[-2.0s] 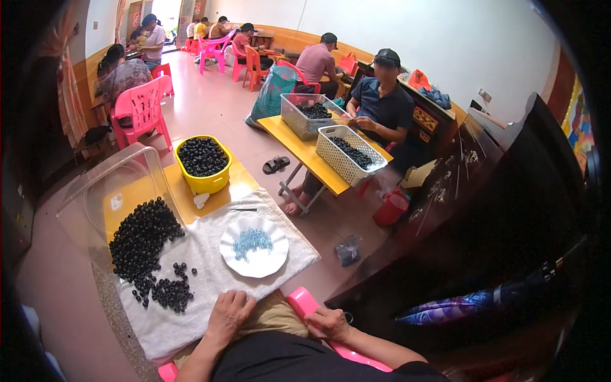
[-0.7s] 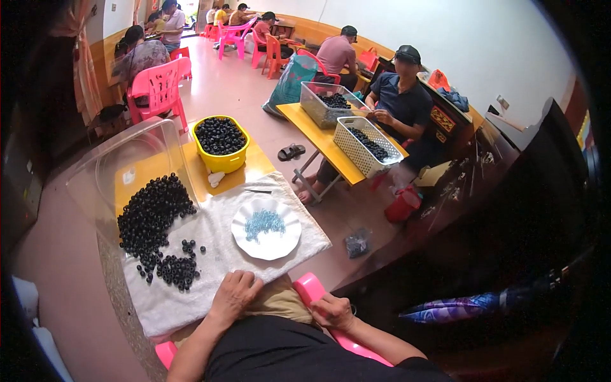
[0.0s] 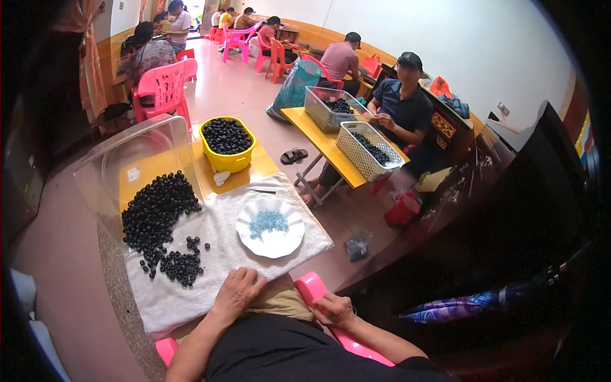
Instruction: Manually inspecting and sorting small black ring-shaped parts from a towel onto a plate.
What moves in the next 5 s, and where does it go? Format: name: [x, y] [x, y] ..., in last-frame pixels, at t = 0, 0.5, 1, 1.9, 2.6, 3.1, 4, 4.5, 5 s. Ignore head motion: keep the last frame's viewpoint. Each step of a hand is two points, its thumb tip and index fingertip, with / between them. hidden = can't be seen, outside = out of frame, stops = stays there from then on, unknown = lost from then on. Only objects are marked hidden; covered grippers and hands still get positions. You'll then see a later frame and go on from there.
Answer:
right hand: [315, 308]/[315, 303] [315, 308]/[315, 302] [319, 299]/[318, 285] [302, 302]/[301, 304] [297, 292]/[293, 293] [295, 290]/[292, 290] [325, 264]/[325, 254] [325, 271]/[329, 265] [295, 272]/[297, 272]

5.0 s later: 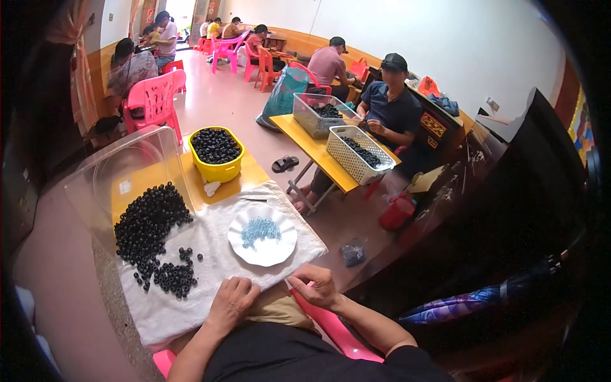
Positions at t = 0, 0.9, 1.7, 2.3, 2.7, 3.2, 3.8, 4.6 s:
right hand: [290, 280]/[292, 280] [283, 286]/[286, 286] stops

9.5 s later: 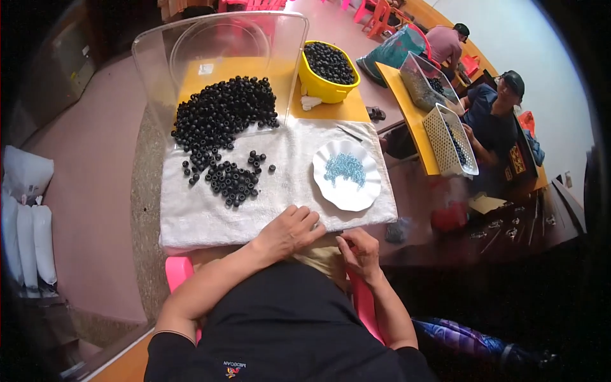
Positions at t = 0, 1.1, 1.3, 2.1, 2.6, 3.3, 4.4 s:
black ring-shaped bead: [272, 169] [272, 169] [272, 169] [273, 169] [281, 179] [275, 206] hidden
left hand: [309, 233]/[313, 229] [309, 234]/[313, 228] [311, 235]/[314, 230] [304, 245]/[301, 241] [282, 212]/[278, 209] [276, 212]/[273, 207] [281, 216]/[278, 214]
right hand: [341, 240]/[343, 239] [343, 237]/[344, 236] [347, 232]/[348, 231] [280, 177]/[280, 167] [285, 187]/[282, 175] [281, 221]/[277, 206] [358, 190]/[358, 188]

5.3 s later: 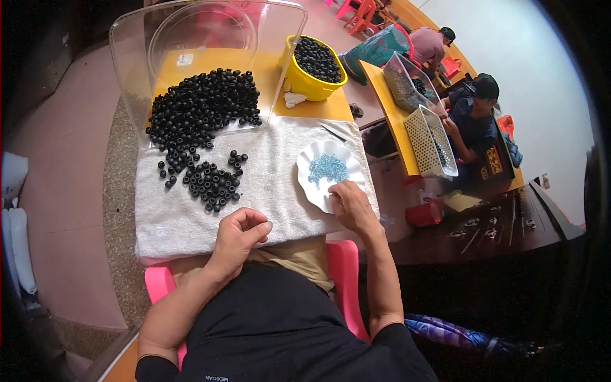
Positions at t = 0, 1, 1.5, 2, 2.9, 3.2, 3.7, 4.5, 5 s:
tiny light blue bead: [329, 194] [277, 225] [276, 227] [274, 225] hidden hidden hidden hidden hidden
left hand: [269, 225]/[265, 221] [272, 229]/[271, 224] [271, 230]/[270, 226] [268, 227]/[266, 221] [271, 217]/[269, 214] [273, 217]/[270, 213] [273, 215]/[270, 213] [271, 214]/[269, 211] [268, 212]/[265, 209]
right hand: [334, 198]/[332, 193] [281, 227]/[279, 222] [279, 233]/[278, 227] [275, 234]/[272, 225] [236, 156]/[234, 147] [223, 152]/[217, 142] [218, 151]/[217, 145] [220, 153]/[219, 153] [227, 153]/[220, 149]

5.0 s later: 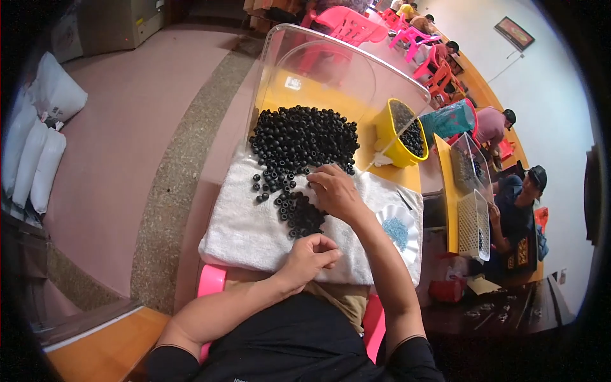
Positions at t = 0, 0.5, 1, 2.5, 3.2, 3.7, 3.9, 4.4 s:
black ring-shaped bead: [310, 184] [338, 236] [343, 249] [340, 255] stops
right hand: [316, 188]/[310, 183] [340, 235]/[337, 228] [345, 253]/[343, 247] [345, 258]/[344, 250] [345, 263]/[345, 257] [344, 263]/[345, 258] [343, 264]/[344, 257] [338, 268]/[347, 252]

